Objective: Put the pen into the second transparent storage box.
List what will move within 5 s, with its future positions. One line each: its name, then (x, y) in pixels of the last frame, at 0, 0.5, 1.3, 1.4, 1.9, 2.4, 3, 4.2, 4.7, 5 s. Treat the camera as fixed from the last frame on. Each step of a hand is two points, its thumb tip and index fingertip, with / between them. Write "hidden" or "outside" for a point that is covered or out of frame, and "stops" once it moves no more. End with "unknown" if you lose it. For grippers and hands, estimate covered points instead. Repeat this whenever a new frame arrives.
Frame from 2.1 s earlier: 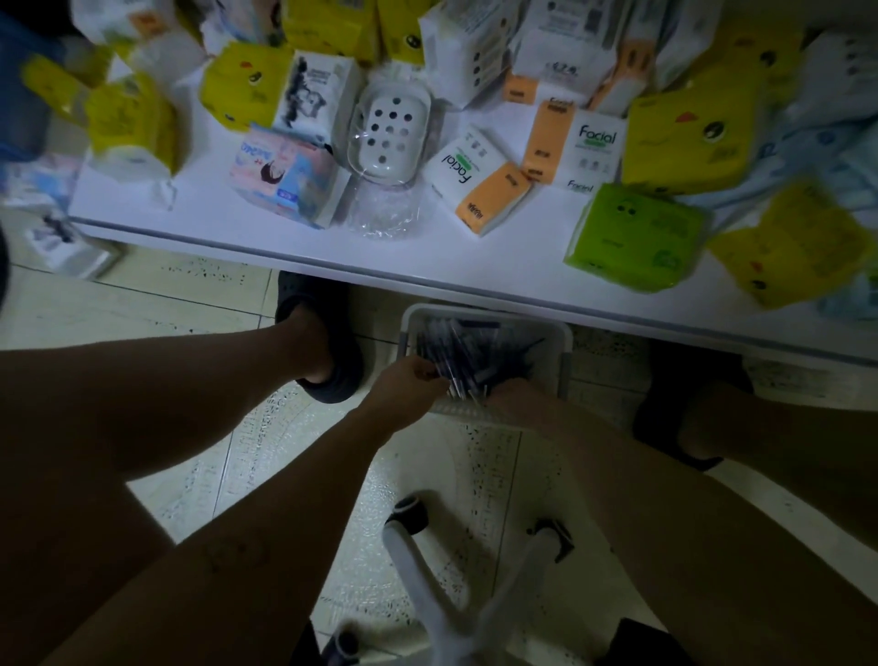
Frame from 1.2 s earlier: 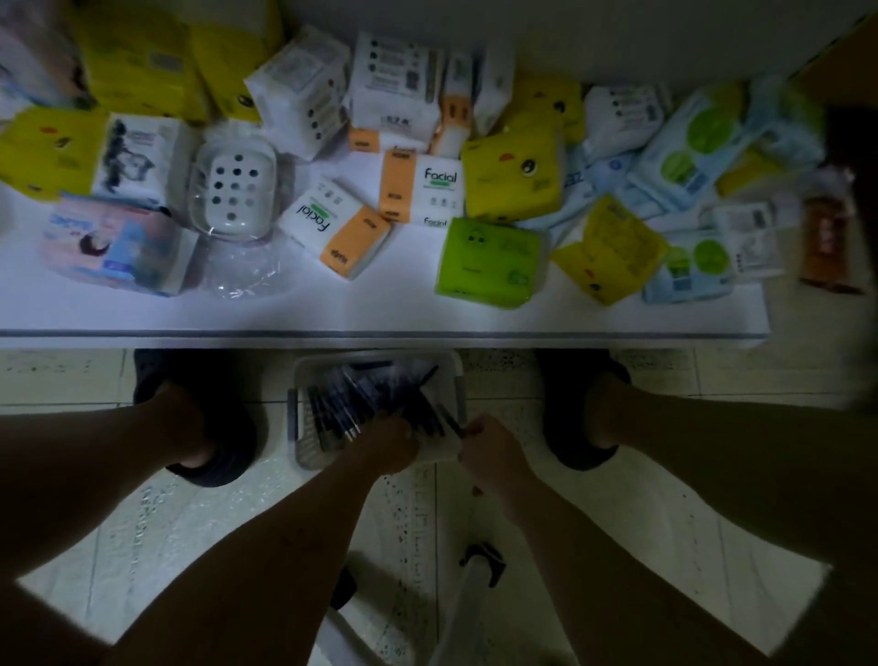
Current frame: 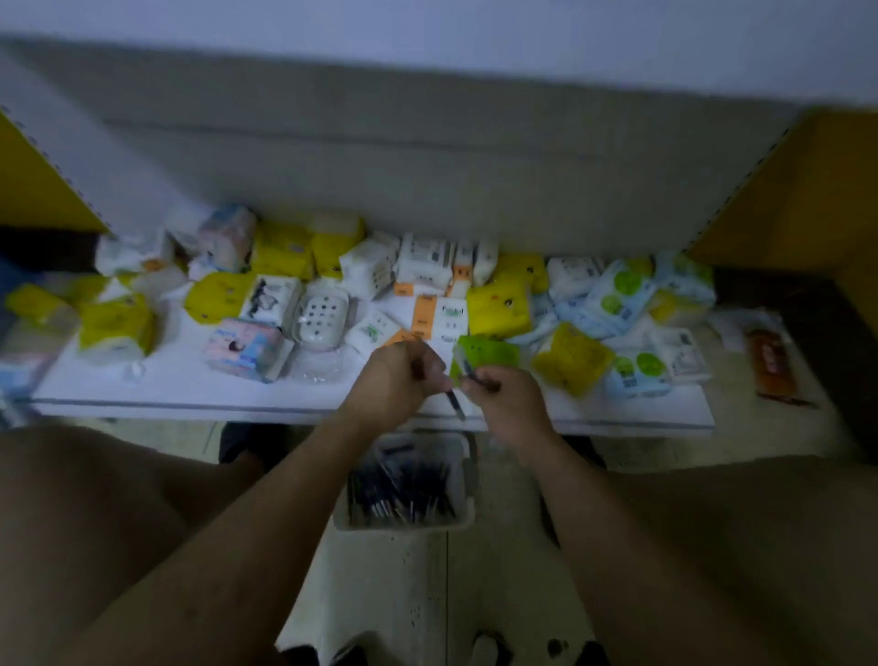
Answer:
black pen with clear cap: (469, 371) (537, 221) outside outside outside outside outside stops
black pen with clear cap: (451, 398) (505, 208) outside outside outside outside outside stops
left hand: (452, 384)/(438, 380) (556, 112)/(545, 57) unknown
right hand: (458, 378)/(489, 398) (550, 137)/(571, 97) unknown

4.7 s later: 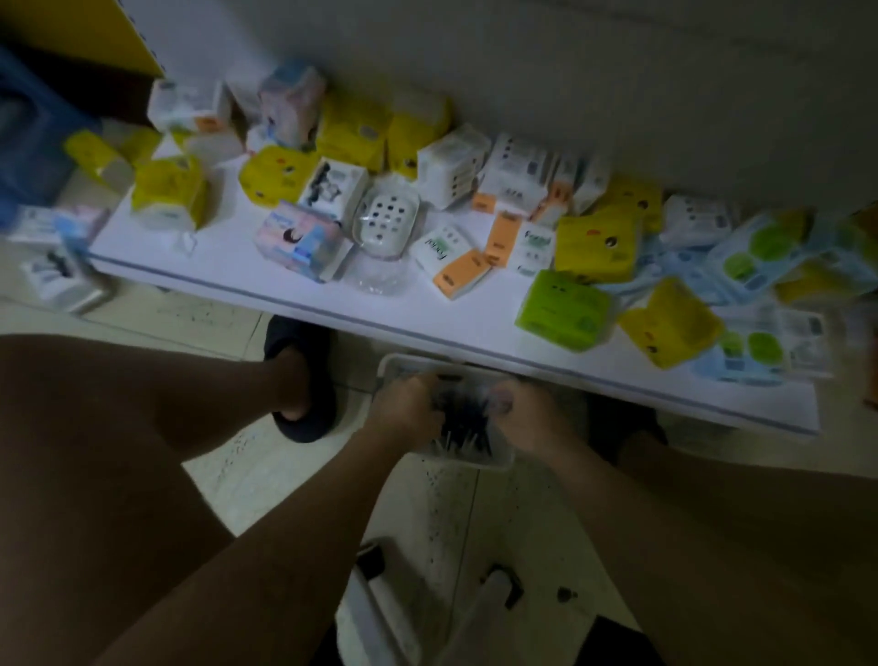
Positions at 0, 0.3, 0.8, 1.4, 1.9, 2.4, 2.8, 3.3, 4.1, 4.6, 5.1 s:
black pen with clear cap: hidden hidden hidden (514, 418) (519, 422) (529, 423) (582, 342) (749, 222) hidden hidden hidden
black pen with clear cap: hidden hidden hidden hidden hidden hidden (516, 359) (681, 244) hidden hidden hidden
left hand: (441, 411)/(441, 386) (415, 423)/(407, 413) (426, 436)/(420, 419) (471, 439)/(473, 440) (482, 455)/(478, 437) (478, 430)/(470, 419) (491, 385)/(500, 392) (681, 259)/(737, 267) unknown
right hand: (495, 406)/(491, 404) (469, 433)/(468, 425) (463, 438)/(462, 435) (514, 436)/(510, 433) (525, 443)/(521, 441) (529, 449)/(533, 448) (581, 377)/(576, 385) (801, 259)/(787, 239) unknown

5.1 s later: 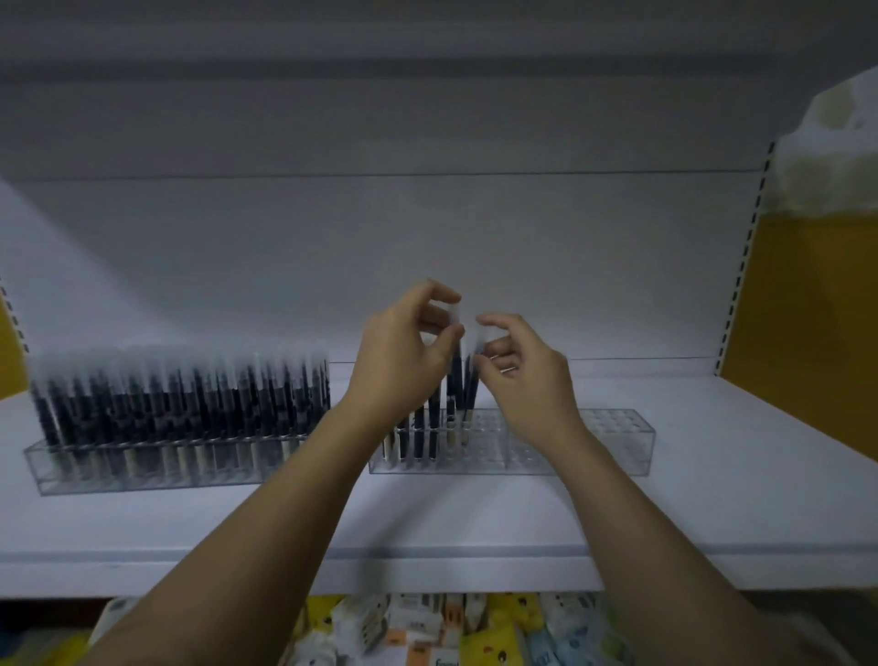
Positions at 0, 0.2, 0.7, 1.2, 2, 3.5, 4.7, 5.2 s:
black pen with clear cap: (456, 365) (448, 379) (450, 391) stops
left hand: (462, 322)/(460, 300) (454, 329)/(450, 307) (450, 354)/(452, 330) (439, 380)/(445, 335) (427, 433)/(424, 367) outside outside outside
right hand: (475, 352)/(474, 317) (477, 368)/(468, 316) (473, 368)/(450, 312) (467, 360)/(450, 315) (470, 414)/(465, 346) outside outside outside

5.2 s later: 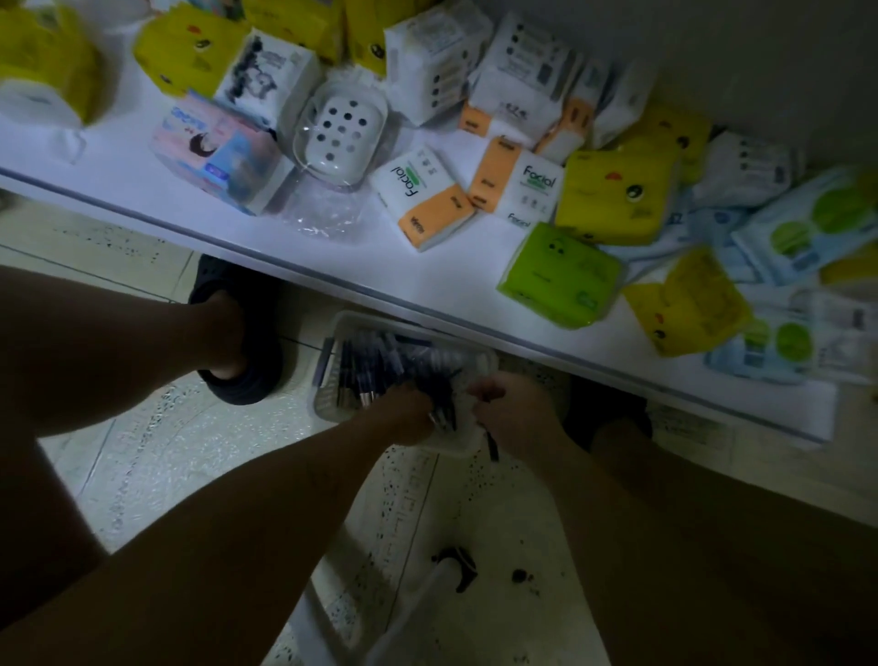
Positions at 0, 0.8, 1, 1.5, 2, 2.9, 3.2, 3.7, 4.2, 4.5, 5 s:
black pen with clear cap: (488, 434) (485, 410) (553, 402) (782, 353) hidden hidden hidden hidden hidden hidden hidden
black pen with clear cap: hidden hidden (502, 347) (738, 224) hidden hidden hidden hidden hidden hidden hidden
left hand: (427, 418)/(431, 408) (449, 383)/(446, 385) (461, 367)/(471, 381) (850, 362)/outside unknown
right hand: (479, 400)/(465, 388) (491, 411)/(474, 408) (565, 358)/(542, 382) outside unknown

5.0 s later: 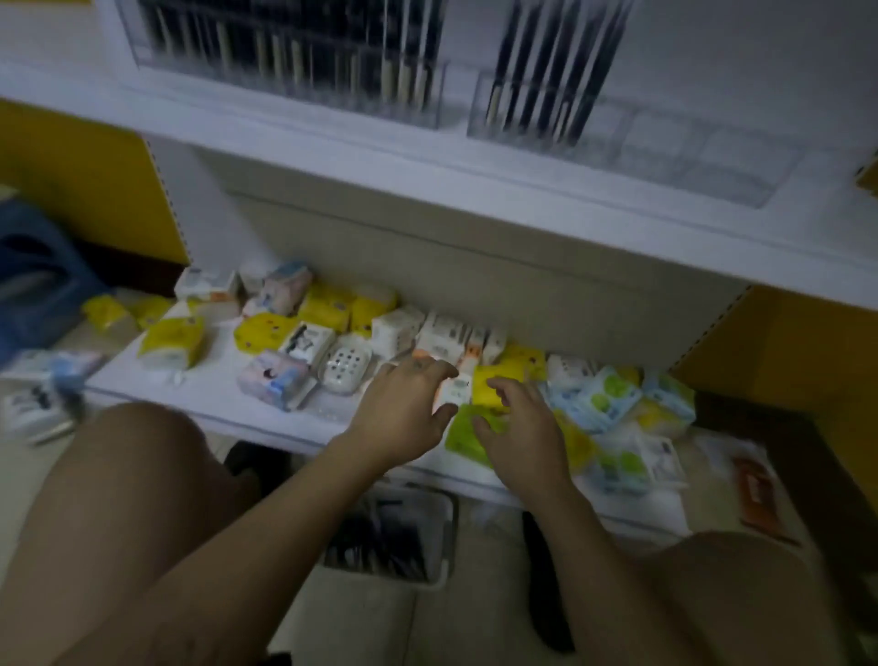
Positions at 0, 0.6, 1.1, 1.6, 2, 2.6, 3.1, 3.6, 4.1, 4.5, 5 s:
black pen with clear cap: hidden hidden hidden hidden (413, 517) (421, 505) (431, 474) (500, 408) (554, 354) (632, 256) (723, 36)
black pen with clear cap: hidden hidden hidden hidden hidden hidden (401, 464) (453, 386) (502, 321) (533, 259) (633, 89)
left hand: (459, 399)/(457, 366) (378, 500)/(379, 499) (335, 552)/(336, 535) (341, 548)/(344, 541) (371, 553)/(371, 547) (362, 548)/(362, 554) (392, 487)/(397, 476) (452, 390)/(456, 394) (497, 317)/(517, 325) (579, 199)/(580, 204) outside
right hand: (475, 412)/(486, 378) (424, 521)/(427, 508) (360, 556)/(362, 576) (373, 543)/(375, 557) (426, 516)/(431, 519) (432, 513)/(417, 516) (436, 515)/(423, 489) (501, 431)/(506, 416) (564, 387)/(559, 430) (629, 286)/(613, 279) (742, 25)/(714, 24)

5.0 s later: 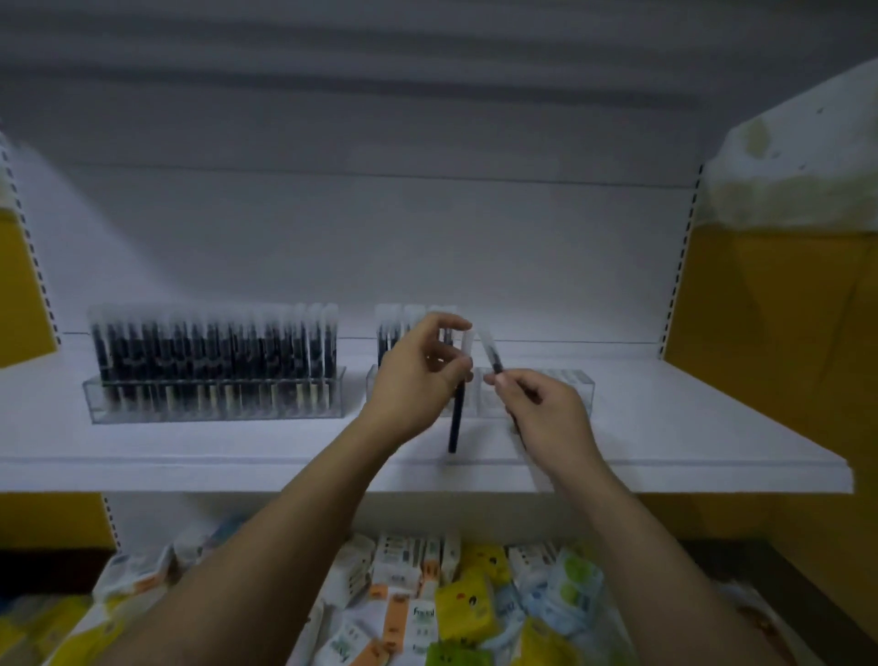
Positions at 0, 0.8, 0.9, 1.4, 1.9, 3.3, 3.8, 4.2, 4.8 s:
black pen with clear cap: (497, 365) (498, 313) (494, 315) (483, 320) (471, 353) (461, 368) hidden hidden hidden
black pen with clear cap: (458, 398) (465, 328) (463, 328) (461, 345) (459, 352) (448, 369) hidden hidden hidden
left hand: (468, 355)/(471, 324) (480, 292)/(477, 274) (477, 295)/(475, 277) (472, 305)/(471, 288) (468, 301)/(463, 297) (408, 604)/(404, 567) outside outside outside
right hand: (498, 372)/(483, 373) (504, 289)/(517, 256) (500, 291)/(512, 260) (484, 295)/(493, 264) (470, 328)/(467, 300) (429, 604)/(433, 554) outside outside outside

